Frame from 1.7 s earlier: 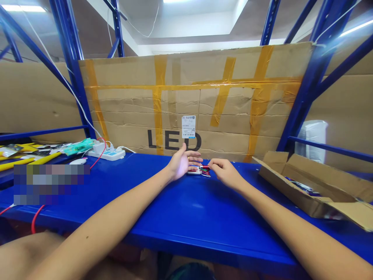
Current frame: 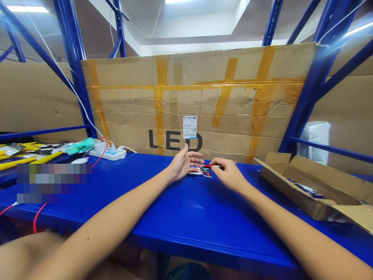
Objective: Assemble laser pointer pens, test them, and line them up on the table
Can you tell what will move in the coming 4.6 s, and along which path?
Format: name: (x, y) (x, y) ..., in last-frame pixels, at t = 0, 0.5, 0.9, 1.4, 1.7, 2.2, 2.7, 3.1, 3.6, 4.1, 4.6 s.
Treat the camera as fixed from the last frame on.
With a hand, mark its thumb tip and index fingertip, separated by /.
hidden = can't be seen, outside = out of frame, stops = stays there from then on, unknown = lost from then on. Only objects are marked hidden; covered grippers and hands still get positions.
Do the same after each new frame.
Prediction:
red laser pointer pen: (210, 166) (214, 166) (214, 164) (214, 166) (214, 165) (214, 166) (213, 165) (205, 161) (199, 159) (199, 161) (196, 163)
left hand: (187, 142)/(203, 156) (188, 143)/(203, 157) (187, 144)/(202, 157) (188, 144)/(203, 157) (187, 144)/(203, 157) (187, 143)/(203, 157) (188, 142)/(204, 156) (204, 162)/(203, 160) (195, 157)/(195, 158) (193, 161)/(195, 162) (188, 148)/(192, 155)
right hand: (212, 166)/(210, 171) (211, 166)/(212, 171) (210, 163)/(212, 170) (209, 164)/(212, 171) (208, 164)/(211, 172) (208, 165)/(211, 172) (208, 164)/(210, 172) (205, 164)/(203, 162) (207, 160)/(205, 160) (206, 163)/(202, 165) (209, 160)/(205, 162)

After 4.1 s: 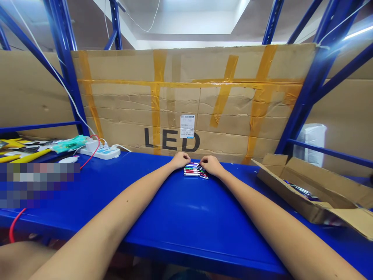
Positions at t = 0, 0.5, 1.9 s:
left hand: (190, 161)/(191, 162) (184, 148)/(188, 155) (181, 162)/(180, 162)
right hand: (202, 164)/(199, 165) (206, 160)/(201, 162) (215, 166)/(214, 164)

